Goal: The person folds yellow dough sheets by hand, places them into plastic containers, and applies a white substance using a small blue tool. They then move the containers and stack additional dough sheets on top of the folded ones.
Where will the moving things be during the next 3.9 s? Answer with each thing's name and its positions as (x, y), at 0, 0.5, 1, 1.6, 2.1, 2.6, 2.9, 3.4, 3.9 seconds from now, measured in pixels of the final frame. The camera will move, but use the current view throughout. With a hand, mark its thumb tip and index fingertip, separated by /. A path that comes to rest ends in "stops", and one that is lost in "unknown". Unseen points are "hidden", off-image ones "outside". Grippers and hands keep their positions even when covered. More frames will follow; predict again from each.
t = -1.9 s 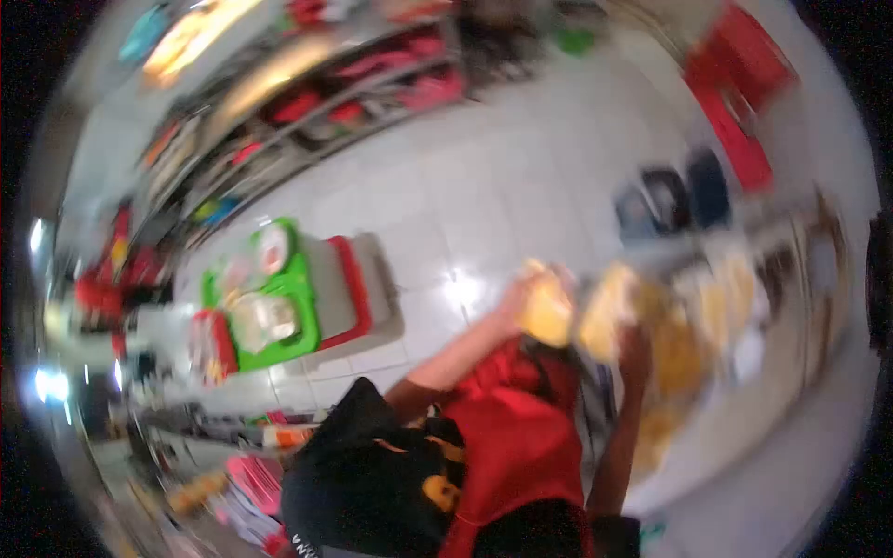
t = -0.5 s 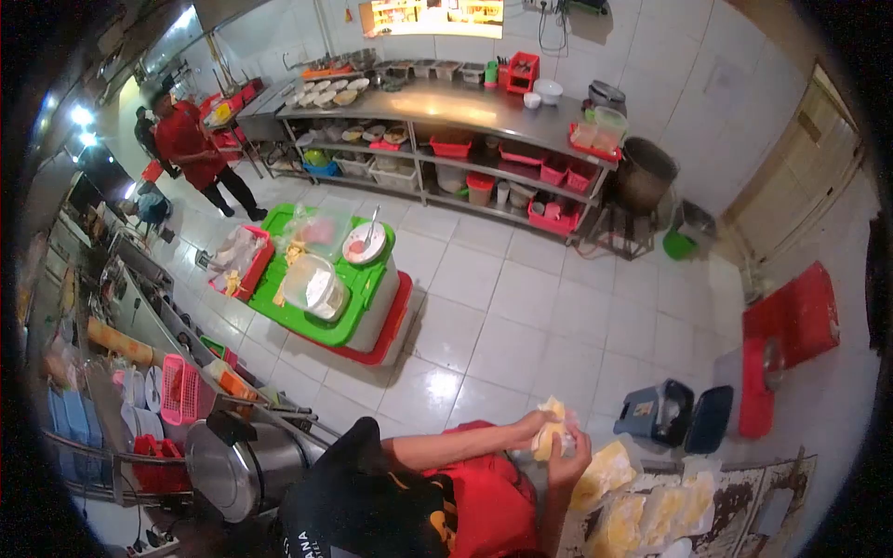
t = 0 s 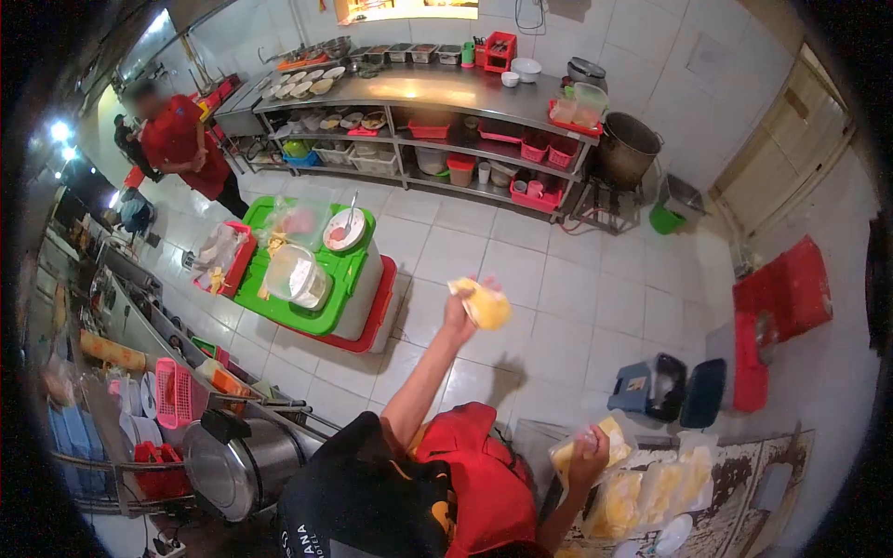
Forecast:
stack of yellow dough sheets: (483, 304) (427, 216) (421, 222) (530, 390) (537, 415) (545, 419) (548, 414) (556, 416) (572, 421)
left hand: (474, 290)/(477, 276) (412, 204)/(401, 186) (406, 210)/(396, 190) (536, 373)/(549, 365) (549, 401)/(563, 395) (555, 410)/(557, 409) (565, 410)/(564, 404) (572, 410)/(569, 407) (585, 427)/(585, 419)
right hand: (584, 440)/(594, 427) (589, 442)/(602, 431) (577, 435)/(588, 424) (553, 424)/(560, 413) (544, 422)/(556, 417) (563, 421)/(578, 414) (619, 484)/(632, 484) (615, 543)/(622, 553) (622, 467)/(629, 459)

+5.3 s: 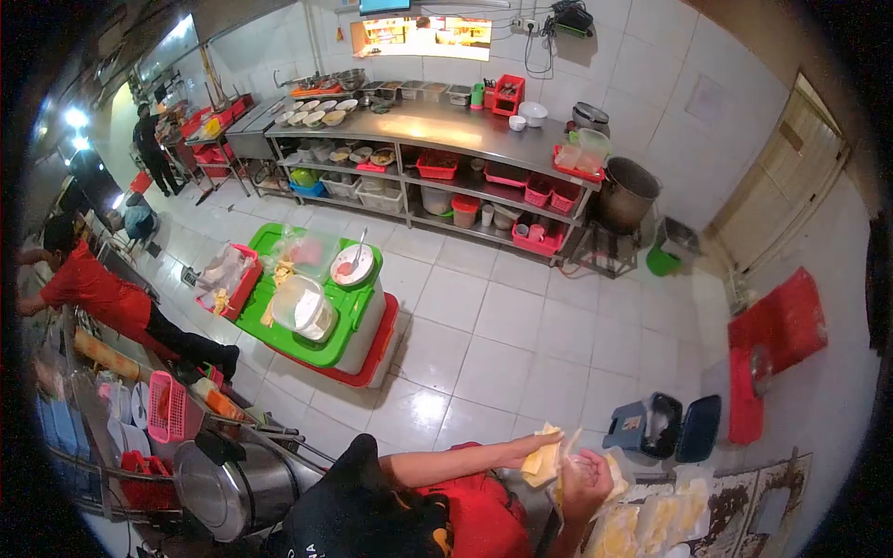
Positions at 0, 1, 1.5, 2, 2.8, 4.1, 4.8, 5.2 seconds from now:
stack of yellow dough sheets: (544, 458) (554, 458) (554, 460) (556, 478) (535, 444) (545, 457) (579, 454) (574, 469)
left hand: (561, 437)/(568, 450) (567, 463)/(570, 451) (572, 452)/(570, 451) (565, 487)/(577, 470) (547, 419)/(559, 422) (548, 451)/(571, 439) (580, 429)/(601, 434) (579, 436)/(588, 462)
right hand: (566, 464)/(587, 453) (574, 468)/(579, 456) (579, 479)/(589, 470) (579, 483)/(593, 474) (621, 547)/(632, 541) (598, 464)/(608, 458) (579, 467)/(592, 458) (595, 478)/(613, 466)

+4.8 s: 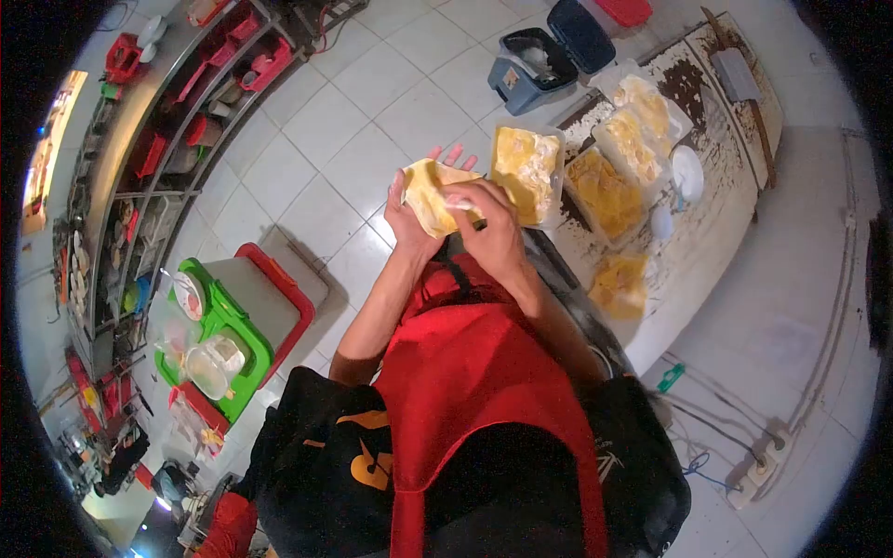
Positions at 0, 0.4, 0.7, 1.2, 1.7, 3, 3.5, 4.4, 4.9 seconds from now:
stack of yellow dough sheets: (438, 195) (455, 212) (445, 210) (461, 213) (448, 212) (428, 229) (437, 215) (512, 212) (519, 216)
left hand: (406, 175)/(442, 146) (415, 179)/(469, 181) (388, 175)/(470, 165) (466, 194)/(470, 187) (473, 205)/(467, 193) (414, 189)/(433, 188) (418, 191)/(446, 168) (514, 183)/(533, 171) (534, 206)/(530, 193)
right hand: (454, 208)/(452, 187) (484, 200)/(488, 168) (454, 230)/(451, 202) (487, 195)/(493, 178) (470, 209)/(464, 184) (530, 161)/(535, 147) (519, 152)/(524, 135) (529, 212)/(540, 198) (613, 217)/(632, 205)

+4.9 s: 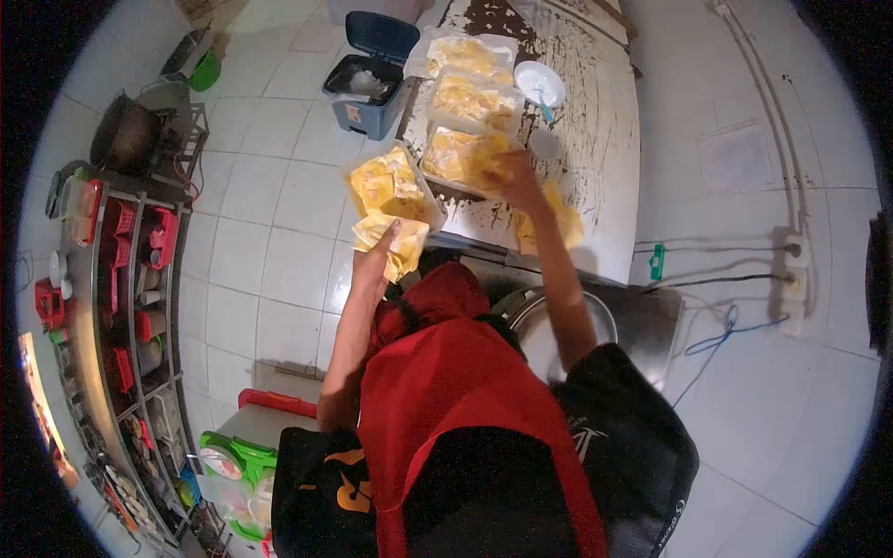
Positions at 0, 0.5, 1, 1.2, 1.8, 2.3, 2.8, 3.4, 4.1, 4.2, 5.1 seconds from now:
stack of yellow dough sheets: (393, 243) (362, 250) (359, 252) (353, 259) (352, 267) (356, 271) (331, 285) (350, 251) (298, 283) (299, 283) (329, 253)
left hand: (397, 227)/(392, 216) (368, 235)/(364, 230) (372, 236)/(365, 230) (372, 243)/(364, 233) (345, 247)/(348, 238) (360, 253)/(360, 254) (307, 257)/(319, 251) (351, 236)/(353, 224) (286, 265)/(291, 263) (286, 266)/(290, 262) (304, 230)/(328, 219)
right hand: (482, 178)/(492, 155) (535, 164)/(539, 157) (390, 243)/(376, 219) (372, 247)/(359, 224) (375, 243)/(373, 222) (372, 249)/(365, 227) (379, 200)/(373, 184) (376, 204)/(366, 190) (374, 201)/(367, 193) (374, 201)/(367, 191) (356, 230)/(345, 207)

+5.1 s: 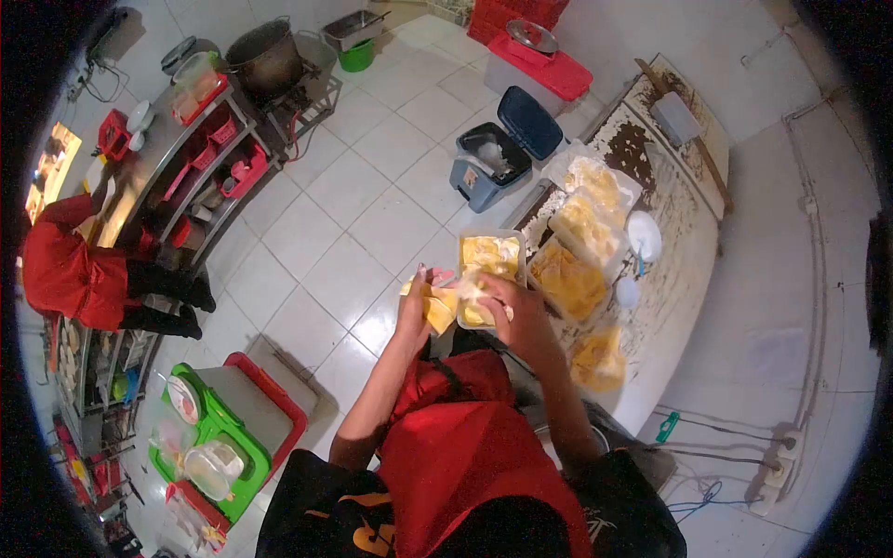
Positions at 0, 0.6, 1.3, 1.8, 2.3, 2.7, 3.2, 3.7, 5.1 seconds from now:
stack of yellow dough sheets: (438, 304) (465, 309) (460, 315) (473, 333) (423, 325) (411, 319) (479, 302) (510, 304) (483, 305)
left hand: (420, 269)/(444, 272) (478, 299)/(473, 284) (474, 303)/(472, 295) (481, 318)/(483, 304) (410, 287)/(422, 285) (402, 292)/(407, 276) (472, 276)/(483, 258) (510, 284)/(507, 279) (498, 297)/(493, 289)
right hand: (483, 302)/(485, 278) (492, 309)/(491, 286) (492, 315)/(497, 289) (497, 318)/(502, 303) (516, 281)/(521, 270) (479, 284)/(484, 270) (496, 296)/(498, 274) (532, 292)/(540, 277) (515, 307)/(517, 286)

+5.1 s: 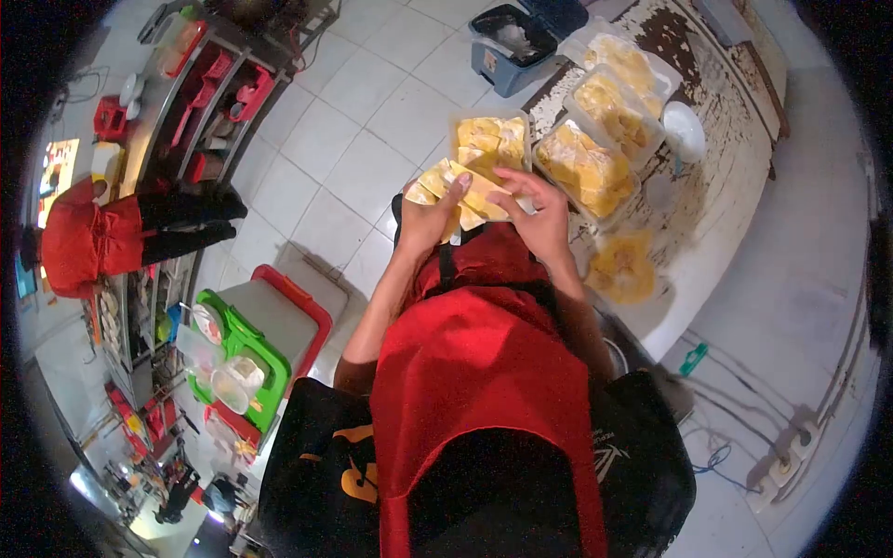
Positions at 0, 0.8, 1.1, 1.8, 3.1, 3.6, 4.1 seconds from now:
stack of yellow dough sheets: (453, 195) (401, 207) (390, 198) (449, 188) (489, 210) hidden hidden
left hand: (472, 185)/(470, 176) (391, 167)/(402, 174) (382, 161)/(391, 162) (432, 156)/(452, 140) (487, 188)/(485, 190) (440, 162)/(437, 160) (484, 169)/(492, 150)
right hand: (492, 198)/(496, 172) (512, 169)/(514, 154) (472, 185)/(474, 169) (463, 189)/(467, 166) (495, 195)/(498, 175) (512, 146)/(507, 132) (502, 118)/(506, 105)

